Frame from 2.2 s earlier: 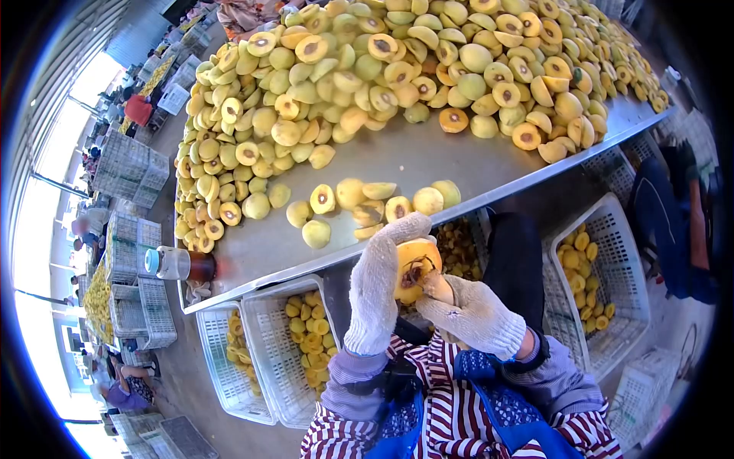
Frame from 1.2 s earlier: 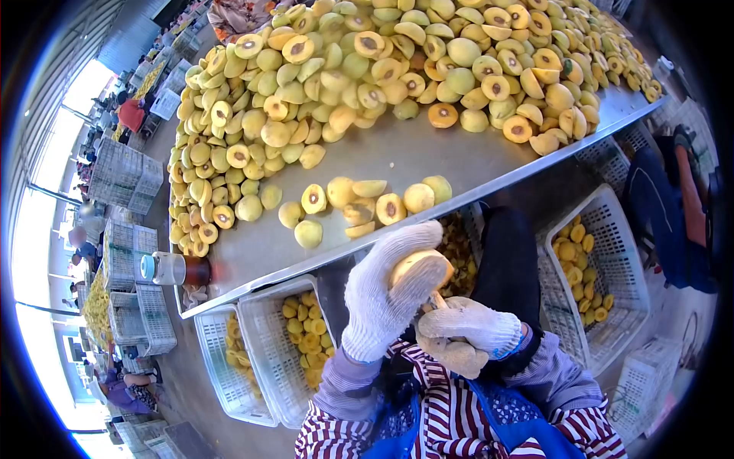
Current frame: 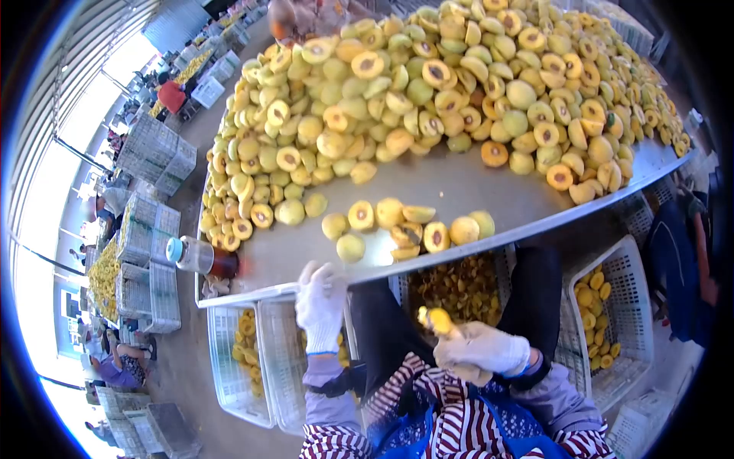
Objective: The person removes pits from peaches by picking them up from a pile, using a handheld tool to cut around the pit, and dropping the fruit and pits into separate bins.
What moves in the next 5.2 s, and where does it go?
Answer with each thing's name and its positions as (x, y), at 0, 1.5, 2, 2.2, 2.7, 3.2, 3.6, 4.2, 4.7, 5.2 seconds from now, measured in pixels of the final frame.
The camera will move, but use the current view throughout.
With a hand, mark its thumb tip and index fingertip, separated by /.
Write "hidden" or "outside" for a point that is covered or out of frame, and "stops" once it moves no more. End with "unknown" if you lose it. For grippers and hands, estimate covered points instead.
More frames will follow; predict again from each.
pitting tool with wooden handle and metal loop: (443, 327) (456, 318) (492, 293) (491, 295) (463, 315) (471, 319) (485, 310) (473, 318) (483, 326) (499, 321)
yellow peach half: (350, 247) (452, 302) (451, 297) (447, 311) (447, 296) (469, 294) (488, 279) (466, 302) (496, 298) (488, 296)
left hand: (345, 281)/(331, 271) (432, 291)/(440, 263) (462, 305)/(447, 262) (459, 312)/(457, 285) (416, 284)/(439, 256) (460, 303)/(461, 270) (473, 279)/(476, 258) (435, 280)/(459, 257) (475, 312)/(475, 269) (495, 302)/(502, 275)
right hand: (439, 353)/(446, 363) (439, 340)/(443, 320) (472, 312)/(466, 308) (472, 315)/(470, 312) (447, 335)/(448, 315) (451, 342)/(455, 355) (467, 329)/(468, 348) (456, 337)/(454, 341) (462, 348)/(461, 361) (478, 341)/(472, 350)

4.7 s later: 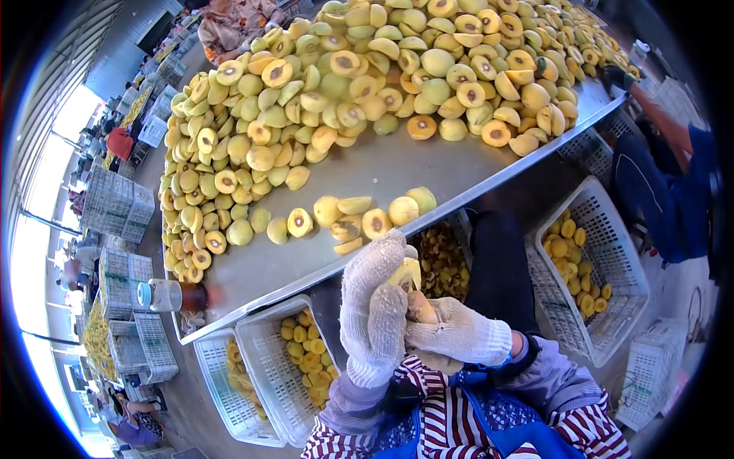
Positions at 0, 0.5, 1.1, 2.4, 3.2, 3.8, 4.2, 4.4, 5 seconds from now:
pitting tool with wooden handle and metal loop: (420, 305) (442, 296) (433, 279) (389, 326) (373, 291) (366, 284) (410, 247) (405, 258) (385, 310)
yellow peach half: (406, 275) (402, 275) (399, 274) (351, 301) hidden hidden hidden hidden hidden
yellow peach half: (299, 221) (299, 221) (299, 221) (299, 221) (294, 218) (342, 235) (391, 277) (387, 278) (372, 294)
left hand: (390, 294)/(387, 248) (423, 278)/(422, 248) (392, 269)/(394, 232) (325, 285)/(348, 267) (282, 231)/(274, 219) (311, 241)/(309, 232) (350, 294)/(343, 252) (361, 293)/(352, 272) (314, 294)/(345, 263)
right hand: (399, 333)/(406, 346) (422, 321)/(421, 332) (414, 303)/(421, 314) (374, 351)/(386, 350) (372, 314)/(374, 313) (366, 302)/(364, 302) (401, 259)/(401, 261) (393, 280)/(391, 276) (372, 333)/(385, 303)

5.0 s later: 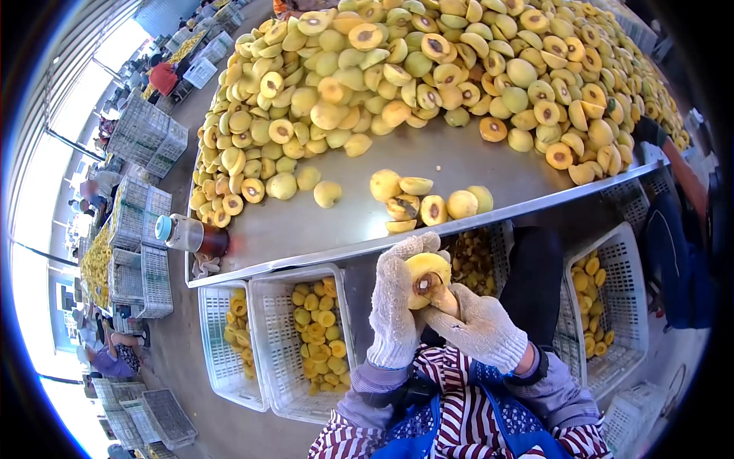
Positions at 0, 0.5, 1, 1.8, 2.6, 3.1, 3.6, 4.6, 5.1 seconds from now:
pitting tool with wooden handle and metal loop: (442, 297) (460, 314) (448, 336) (459, 283) (450, 274) (472, 271) (496, 254) (471, 279) (487, 281)
yellow peach half: (425, 279) (457, 286) (458, 284) hidden hidden hidden hidden hidden hidden
yellow peach half: (385, 185) (385, 185) (385, 185) (390, 182) (434, 255) (453, 254) (438, 255) (448, 256) (472, 254)
left hand: (391, 265)/(420, 240) (452, 261)/(464, 258) (468, 250)/(484, 250) (387, 193)/(390, 172) (412, 231)/(439, 222) (442, 241)/(462, 220) (444, 256)/(441, 216) (424, 245)/(441, 218) (482, 263)/(463, 220)
right hand: (427, 318)/(439, 291) (442, 342)/(440, 348) (447, 361)/(441, 371) (446, 302)/(447, 303) (436, 290)/(445, 284) (455, 290)/(454, 284) (474, 268)/(477, 261) (456, 296)/(459, 269) (467, 304)/(465, 310)

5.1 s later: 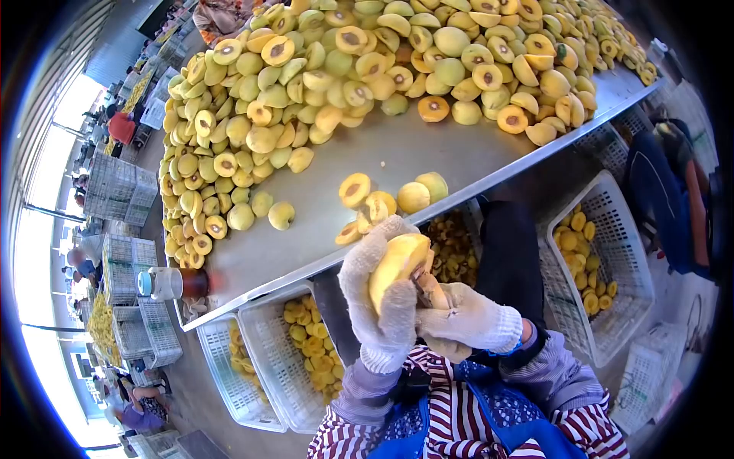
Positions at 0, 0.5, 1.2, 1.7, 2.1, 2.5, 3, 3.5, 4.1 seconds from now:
pitting tool with wooden handle and metal loop: (431, 289) (451, 313) (434, 322) (446, 292) (416, 280) (422, 273) (420, 278) (429, 287) (444, 284)
yellow peach half: (399, 269) (433, 274) (443, 263) (280, 308) hidden hidden hidden hidden hidden
yellow peach half: (354, 189) (354, 189) (354, 189) (354, 189) (354, 189) (344, 185) (391, 256) (425, 257) (441, 259)
left hand: (396, 287)/(378, 237) (457, 294)/(437, 239) (394, 236)/(442, 217) (265, 297)/(261, 291) (351, 193)/(319, 189) (347, 179)/(336, 176) (349, 235)/(381, 214) (407, 237)/(408, 223) (436, 226)/(441, 223)
right hand: (410, 319)/(413, 322) (457, 315)/(451, 338) (429, 355)/(445, 367) (435, 327)/(444, 332) (400, 310)/(407, 306) (405, 296)/(407, 293) (401, 302)/(413, 288) (412, 311)/(418, 320) (435, 307)/(447, 328)

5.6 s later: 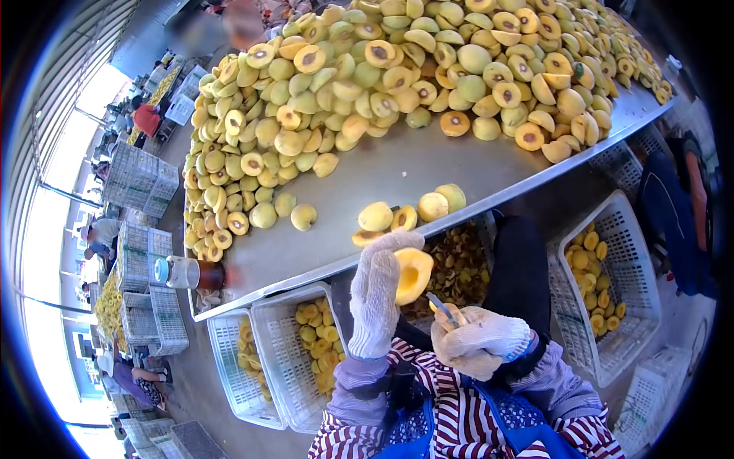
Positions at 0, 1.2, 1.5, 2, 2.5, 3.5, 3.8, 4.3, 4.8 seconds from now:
pitting tool with wooden handle and metal loop: (447, 314) (449, 270) (446, 269) (437, 284) (437, 297) (436, 315) (464, 289) (458, 272) (456, 288)
yellow peach half: (404, 218) (399, 220) (389, 220) (415, 260) (432, 273) hidden hidden hidden hidden
yellow peach half: (432, 207) (432, 207) (432, 207) (432, 207) (432, 207) (432, 207) (430, 196) (437, 245) (448, 268)
left hand: (381, 256)/(406, 243) (408, 216)/(390, 204) (392, 214)/(386, 204) (370, 243)/(405, 222) (404, 252)/(426, 238) (429, 231)/(416, 213) (425, 176)/(429, 180) (410, 202)/(449, 215) (427, 219)/(464, 234)
right hand: (439, 337)/(441, 350) (436, 289)/(434, 287) (431, 287)/(433, 289) (421, 304)/(428, 289) (419, 317)/(423, 321) (423, 341)/(421, 340) (449, 305)/(452, 310) (443, 288)/(455, 280) (441, 307)/(448, 296)

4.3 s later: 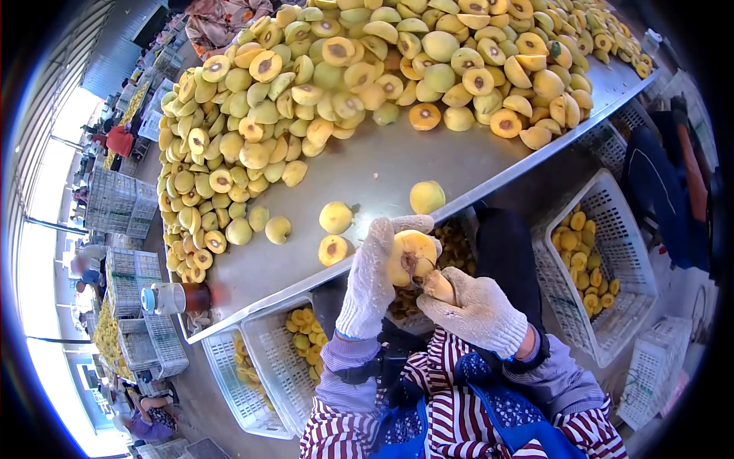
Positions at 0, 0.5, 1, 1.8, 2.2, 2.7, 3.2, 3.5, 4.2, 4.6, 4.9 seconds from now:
pitting tool with wooden handle and metal loop: (436, 285) (436, 301) (439, 311) (455, 313) (449, 327) (427, 348) (460, 297) (463, 284) (449, 273) (454, 287) (449, 289)
yellow peach half: (412, 257) (425, 284) (431, 289) (450, 290) (461, 308) hidden hidden hidden hidden hidden hidden
greenish-yellow peach half: (427, 197) (427, 197) (427, 197) (427, 197) (427, 197) (427, 197) (430, 193) (398, 189) (436, 250) (443, 261) (431, 268)
left hand: (375, 220)/(422, 225) (393, 241)/(438, 246) (414, 284)/(432, 250) (446, 275)/(454, 254) (443, 306)/(474, 279) (311, 280)/(291, 268) (432, 203)/(436, 185) (404, 200)/(398, 177) (396, 238)/(423, 215) (410, 248)/(434, 223) (390, 267)/(419, 226)
right hand: (421, 304)/(435, 291) (420, 323)/(429, 308) (421, 335)/(422, 335) (437, 333)/(451, 353) (444, 348)/(443, 366) (423, 375)/(433, 380) (449, 326)/(452, 330) (445, 307)/(449, 309) (433, 289)/(433, 286) (433, 313)/(430, 318) (429, 312)/(429, 315)

